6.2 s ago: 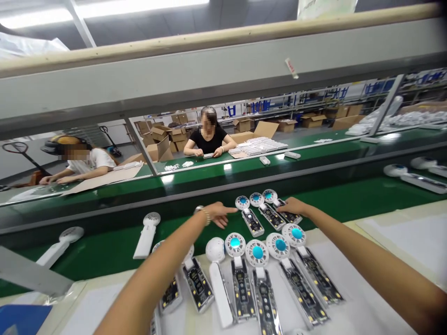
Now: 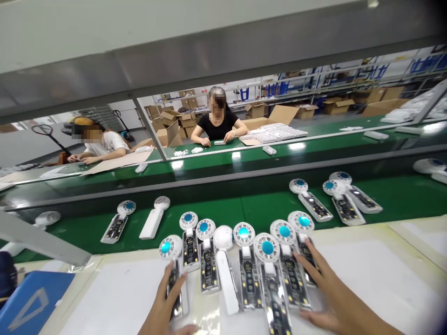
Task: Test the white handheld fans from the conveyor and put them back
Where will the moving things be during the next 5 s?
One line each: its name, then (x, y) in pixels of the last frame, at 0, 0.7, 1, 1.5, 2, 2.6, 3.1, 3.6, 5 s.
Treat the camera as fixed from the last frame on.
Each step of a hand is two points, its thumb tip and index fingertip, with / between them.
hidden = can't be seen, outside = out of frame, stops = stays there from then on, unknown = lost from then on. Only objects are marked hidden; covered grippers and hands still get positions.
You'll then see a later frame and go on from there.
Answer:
white handheld fan: (172, 274) (166, 227) stops
white handheld fan: (189, 240) (180, 211) stops
white handheld fan: (207, 255) (196, 221) stops
white handheld fan: (226, 270) (213, 225) (204, 228) (193, 220) (176, 233) stops
white handheld fan: (247, 265) (229, 246) (223, 239) (226, 243) (222, 240) (233, 257) (307, 220) (236, 211) (236, 211)
white handheld fan: (271, 284) (252, 273) (254, 266) (257, 222) (244, 211) (227, 225) stops
white handheld fan: (290, 263) (237, 211) stops
white handheld fan: (307, 247) (255, 211) stops
white handheld fan: (309, 199) (309, 199) (309, 199) (309, 199) (309, 199) (309, 199) (309, 199) (224, 213) (194, 256)
white handheld fan: (355, 192) (355, 192) (355, 192) (355, 192) (355, 192) (355, 192) (355, 192) (355, 192) (262, 234)
left hand: (194, 308)/(185, 266) (217, 291)/(218, 252) (247, 323)/(250, 263) (219, 255)/(211, 220) (248, 276)/(245, 243) (245, 266)/(254, 258) (244, 222)/(241, 209) (232, 208)/(226, 204) (208, 258)/(206, 242)
right hand: (301, 306)/(295, 254) (267, 259)/(259, 231) outside/(237, 294) (251, 250)/(246, 238) (249, 233)/(241, 224) (251, 295)/(240, 255) (299, 231)/(301, 219) (274, 205)/(274, 205) (267, 234)/(261, 226)

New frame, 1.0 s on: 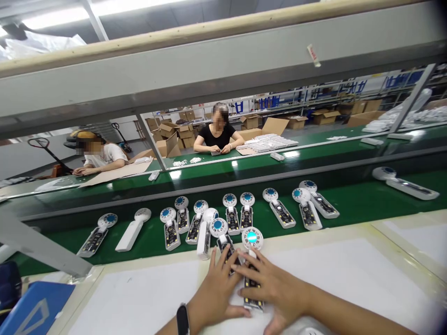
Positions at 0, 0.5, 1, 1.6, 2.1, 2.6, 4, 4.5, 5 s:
white handheld fan: (206, 233) (197, 223) (185, 229) stops
white handheld fan: (223, 242) (227, 246) (223, 242) (234, 253) (293, 216) (234, 210) stops
white handheld fan: (253, 265) (254, 224) (242, 214) (227, 216) stops
white handheld fan: (279, 207) (279, 207) (279, 207) (279, 207) (279, 207) (224, 216) (199, 253) (201, 256) (202, 258)
white handheld fan: (319, 199) (319, 199) (319, 199) (319, 199) (319, 199) (319, 199) (258, 232) (261, 235) (260, 236)
left hand: (249, 322)/(250, 264) (220, 259)/(212, 226) (248, 277)/(245, 246) (245, 266)/(253, 259) (243, 225)/(240, 214) (232, 214)/(226, 210) (210, 261)/(208, 246) (212, 262)/(211, 246) (213, 264)/(211, 247)
right hand: outside/(239, 292) (251, 253)/(245, 242) (248, 237)/(240, 228) (251, 294)/(240, 256) (293, 232)/(294, 221) (270, 210)/(270, 210) (265, 235)/(259, 229) (265, 236)/(262, 225) (264, 238)/(261, 226)

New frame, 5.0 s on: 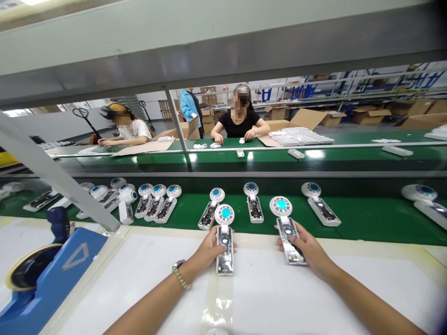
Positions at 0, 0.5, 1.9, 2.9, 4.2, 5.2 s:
white handheld fan: (224, 239) (227, 238) (221, 257) (161, 192) stops
white handheld fan: (288, 231) (289, 229) (328, 243) (211, 198) stops
white handheld fan: (321, 204) (321, 204) (321, 204) (251, 199) (187, 246) (196, 247)
white handheld fan: (426, 200) (426, 200) (426, 200) (353, 203) (335, 241) (335, 239)
left hand: (230, 247)/(229, 231) (232, 251)/(230, 230) (219, 226)/(228, 245) (251, 202)/(244, 199) (196, 251)/(196, 236) (200, 251)/(198, 235)
right hand: (287, 233)/(282, 221) (288, 238)/(284, 220) (309, 215)/(291, 230) (330, 205)/(340, 204) (332, 243)/(323, 230) (330, 242)/(321, 230)

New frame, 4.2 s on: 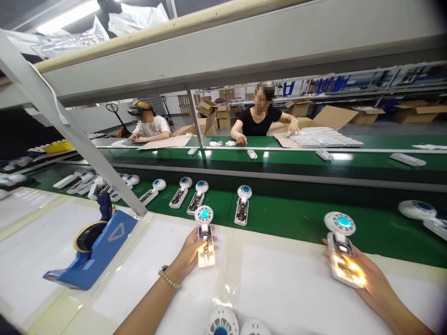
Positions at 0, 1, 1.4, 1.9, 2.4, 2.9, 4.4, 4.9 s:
white handheld fan: (205, 236) (211, 238) (213, 236) (214, 235) (213, 235) (213, 236) (203, 205) (195, 201)
white handheld fan: (344, 249) (347, 249) (356, 247) (353, 245) (347, 246) (344, 246) (333, 210) (315, 209)
white handheld fan: hidden hidden outside outside outside outside outside (413, 218)
left hand: (210, 241)/(210, 228) (213, 241)/(212, 228) (215, 240)/(213, 226) (214, 241)/(213, 226) (214, 245)/(213, 228) (214, 245)/(214, 227) (211, 196)/(205, 197) (238, 196)/(229, 189)
right hand: (342, 251)/(335, 238) (340, 250)/(332, 237) (340, 250)/(334, 236) (339, 251)/(334, 236) (339, 255)/(334, 238) (339, 255)/(333, 237) (311, 200)/(309, 202) (375, 207)/(380, 212)

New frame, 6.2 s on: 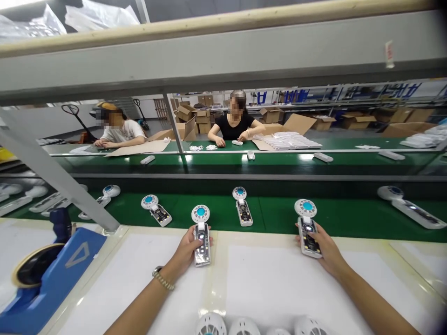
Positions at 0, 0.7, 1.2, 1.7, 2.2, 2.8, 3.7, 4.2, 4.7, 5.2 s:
white handheld fan: (201, 235) (204, 232) (208, 231) (208, 232) (210, 232) (211, 230) (189, 223) (126, 195) stops
white handheld fan: (308, 228) (306, 226) (306, 225) (307, 225) (307, 225) (308, 224) (336, 220) (352, 211) stops
white handheld fan: (211, 327) (211, 327) (211, 327) (211, 327) (211, 327) (211, 327) (211, 327) (211, 327) (216, 333) (205, 202)
white handheld fan: (244, 328) (244, 328) (244, 328) (244, 328) (244, 328) (244, 328) (244, 328) (244, 328) outside (219, 198)
white handheld fan: (277, 331) (277, 331) (277, 331) (277, 331) (277, 331) (277, 331) (277, 331) (277, 331) outside (232, 201)
white handheld fan: (309, 327) (309, 327) (309, 327) (309, 327) (309, 327) (309, 327) (309, 327) (309, 327) outside (245, 204)
left hand: (206, 240)/(204, 227) (209, 240)/(206, 227) (209, 239)/(206, 227) (209, 239)/(205, 226) (211, 242)/(206, 226) (210, 241)/(206, 226) (185, 204)/(191, 214) (189, 317)/(189, 272) outside/(224, 319) (223, 208)/(215, 198)
right hand: (307, 230)/(304, 221) (306, 231)/(304, 221) (306, 231)/(305, 221) (306, 231)/(303, 221) (306, 234)/(304, 220) (305, 233)/(305, 220) (339, 200)/(321, 210) (364, 311)/(355, 263) outside/(293, 332) (238, 226)/(241, 205)

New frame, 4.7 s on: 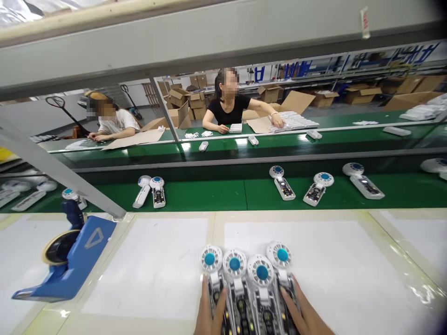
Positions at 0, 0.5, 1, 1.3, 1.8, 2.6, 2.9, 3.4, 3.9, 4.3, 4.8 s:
white handheld fan: (281, 182) (281, 182) (268, 172) (269, 174) (221, 212) (229, 210) (233, 208) stops
white handheld fan: (363, 181) (363, 181) (343, 172) (325, 167) (256, 205) (247, 200) (252, 200) stops
white handheld fan: (215, 287) (201, 186) (185, 186) stops
white handheld fan: (239, 291) (214, 182) (195, 182) stops
white handheld fan: (266, 298) (226, 184) (206, 184) stops
white handheld fan: (288, 284) (238, 186) (218, 186) stops
left hand: outside/(222, 277) (218, 190)/(211, 182) (267, 181)/(260, 178) (268, 187)/(263, 180) (226, 215)/(224, 207) (236, 220)/(232, 209) (236, 220)/(233, 209) (236, 221)/(234, 209) stops
right hand: outside/(276, 282) (232, 206)/(235, 187) (339, 175)/(345, 177) (312, 180)/(313, 185) (255, 209)/(251, 204) (254, 211)/(253, 201) (255, 213)/(252, 201) (255, 213)/(253, 202) (255, 213)/(252, 202) (255, 214)/(253, 201) (255, 217)/(253, 201)

